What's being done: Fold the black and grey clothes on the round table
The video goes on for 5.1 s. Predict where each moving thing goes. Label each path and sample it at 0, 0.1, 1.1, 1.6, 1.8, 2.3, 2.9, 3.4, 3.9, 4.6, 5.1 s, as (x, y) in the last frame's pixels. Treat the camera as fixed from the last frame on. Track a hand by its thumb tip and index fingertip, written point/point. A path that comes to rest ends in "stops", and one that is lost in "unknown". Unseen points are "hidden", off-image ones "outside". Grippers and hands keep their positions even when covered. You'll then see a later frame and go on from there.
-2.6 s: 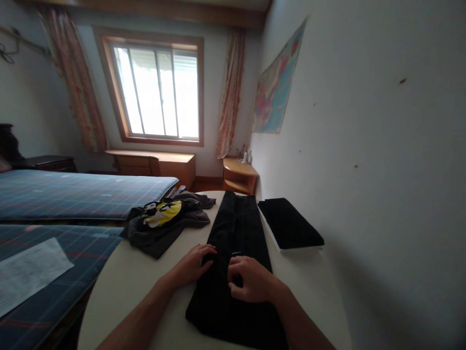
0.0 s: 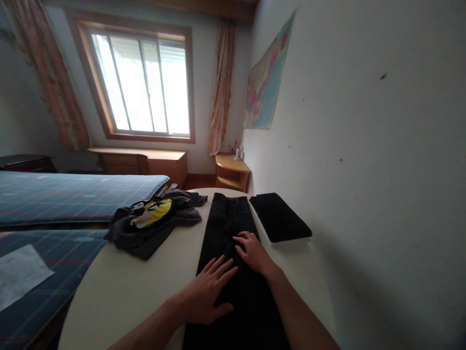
black trousers: (232, 255) (231, 255) (231, 254) (232, 257) (230, 257) (229, 250) (228, 243) (229, 244) (230, 246) (228, 242) (229, 241)
left hand: (225, 311)/(239, 269) (223, 306)/(239, 273) (232, 299)/(239, 306) (223, 297)/(237, 266) (219, 294)/(233, 266) (219, 268)/(220, 256) (218, 275)/(225, 261) (222, 323)/(227, 314) (221, 316)/(224, 315) (196, 316)/(220, 283) (200, 286)/(209, 283)
right hand: (236, 246)/(232, 239) (238, 247)/(234, 242) (236, 251)/(235, 237) (232, 250)/(230, 237) (232, 251)/(230, 236) (234, 261)/(236, 243) (230, 253)/(233, 238) (235, 311)/(236, 273) (238, 338)/(231, 292) (243, 290)/(237, 287) (269, 323)/(245, 288)

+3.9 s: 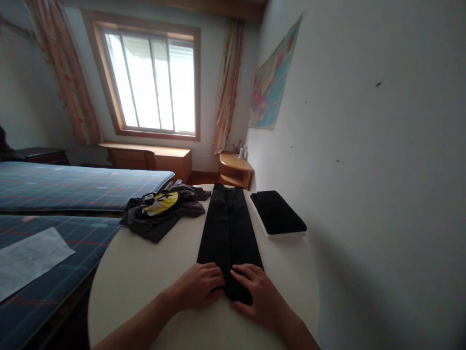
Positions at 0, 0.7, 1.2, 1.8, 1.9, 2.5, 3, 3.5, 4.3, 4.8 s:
black trousers: (230, 234) (229, 230) (230, 230) (229, 237) (229, 237) (233, 236) (231, 231) (230, 223) (231, 220) (225, 260)
left hand: (221, 291)/(223, 291) (199, 288)/(220, 264) (203, 265)/(211, 264) (197, 295)/(215, 283) (199, 288)/(214, 281) (210, 237)/(207, 242) (217, 217)/(214, 219) (216, 201)/(213, 199) (212, 238)/(218, 232) (203, 257)/(198, 253)
right hand: (235, 308)/(230, 273) (240, 271)/(235, 269) (261, 298)/(242, 269) (273, 300)/(249, 280) (271, 298)/(249, 280) (259, 239)/(257, 243) (246, 217)/(245, 219) (245, 200)/(243, 201) (238, 253)/(232, 244) (239, 313)/(232, 310)

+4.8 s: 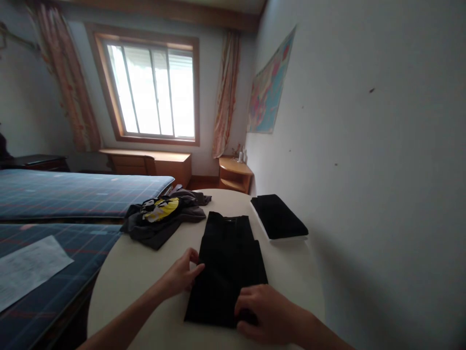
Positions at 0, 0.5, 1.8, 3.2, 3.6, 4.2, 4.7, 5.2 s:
black trousers: (228, 266) (229, 275) (229, 284) (230, 281) (229, 276) (229, 276) (231, 274) (230, 271)
left hand: (205, 263)/(200, 260) (208, 270)/(205, 242) (223, 265)/(219, 253) (206, 248)/(207, 233) (207, 246)/(208, 232) (206, 249)/(208, 232) (206, 247)/(209, 232) (210, 254)/(217, 241)
right hand: (244, 322)/(236, 319) (245, 256)/(247, 249) (244, 266)/(238, 263) (234, 249)/(231, 247) (234, 223)/(232, 221) (247, 224)/(246, 217) (255, 234)/(253, 226) (235, 243)/(241, 233)

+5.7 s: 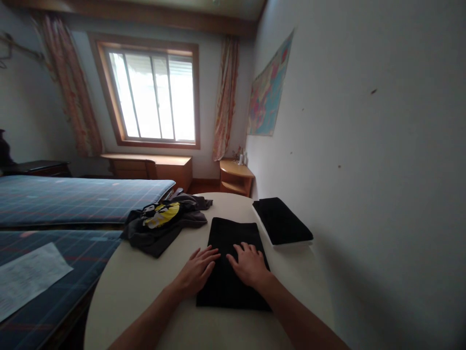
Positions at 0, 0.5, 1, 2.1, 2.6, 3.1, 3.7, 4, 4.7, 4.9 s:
black trousers: (233, 262) (233, 241) (233, 244) (228, 299) (228, 299) (227, 297) (226, 255) (227, 261) (225, 276) (225, 280)
left hand: (214, 264)/(222, 256) (215, 275)/(225, 260) (218, 277)/(223, 262) (212, 269)/(217, 256) (203, 255)/(208, 244) (202, 253)/(205, 246) (212, 219)/(209, 214) (211, 229)/(207, 223) (198, 271)/(195, 262) (192, 294)/(189, 281)
right hand: (229, 253)/(235, 244) (229, 246)/(233, 235) (232, 268)/(235, 249) (236, 274)/(233, 259) (247, 254)/(244, 245) (249, 255)/(248, 250) (250, 219)/(249, 214) (252, 228)/(252, 225) (257, 275)/(257, 269) (259, 302)/(258, 291)

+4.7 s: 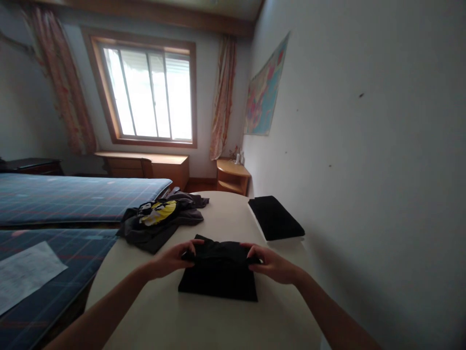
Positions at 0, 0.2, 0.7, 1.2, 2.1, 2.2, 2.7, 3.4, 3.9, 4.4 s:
black trousers: (220, 269) (220, 274) (219, 273) (219, 275) (221, 268) (221, 266) (223, 264) (224, 268) (224, 280) (228, 277)
left hand: (194, 265)/(191, 257) (188, 287)/(185, 275) (186, 289)/(190, 279) (192, 250)/(197, 240) (193, 244)/(198, 242) (194, 243)/(196, 244) (203, 240)/(205, 234) (211, 264)/(213, 245) (205, 252)/(208, 238) (206, 241)/(207, 233)
right hand: (250, 268)/(251, 263) (252, 293)/(252, 283) (249, 302)/(245, 290) (248, 253)/(244, 246) (250, 243)/(242, 239) (252, 243)/(242, 239) (248, 248)/(243, 244) (216, 269)/(219, 247) (223, 251)/(228, 242) (229, 251)/(229, 247)

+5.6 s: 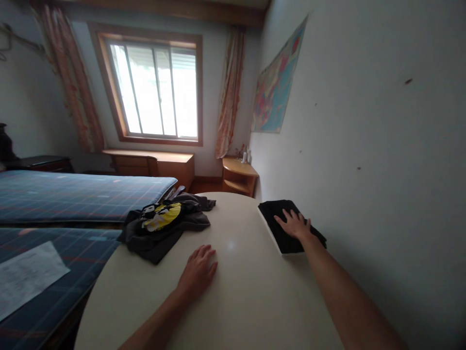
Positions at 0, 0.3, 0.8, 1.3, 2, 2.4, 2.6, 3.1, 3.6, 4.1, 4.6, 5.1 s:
black T-shirt with yellow print: (161, 216) (161, 216) (161, 217) (184, 227) (217, 252) (217, 251) (218, 251) (216, 255) (211, 260) (211, 275) (210, 304) (206, 272)
left hand: (214, 262)/(215, 252) (213, 261)/(215, 250) (174, 238)/(168, 227) (211, 250)/(218, 230) (210, 243)/(214, 241) (218, 257)/(220, 242) (215, 258)/(218, 241) (181, 233)/(183, 226) (207, 259)/(209, 248) (198, 233)/(199, 231) (214, 287)/(217, 281) (198, 242)/(189, 228)
right hand: (276, 215)/(284, 209) (253, 224)/(256, 216) (241, 252)/(239, 245) (234, 258)/(238, 235) (256, 239)/(255, 230) (243, 253)/(247, 232) (246, 251)/(249, 233) (262, 238)/(261, 237) (246, 263)/(247, 236) (255, 246)/(260, 226) (248, 273)/(243, 252) (249, 254)/(251, 235)

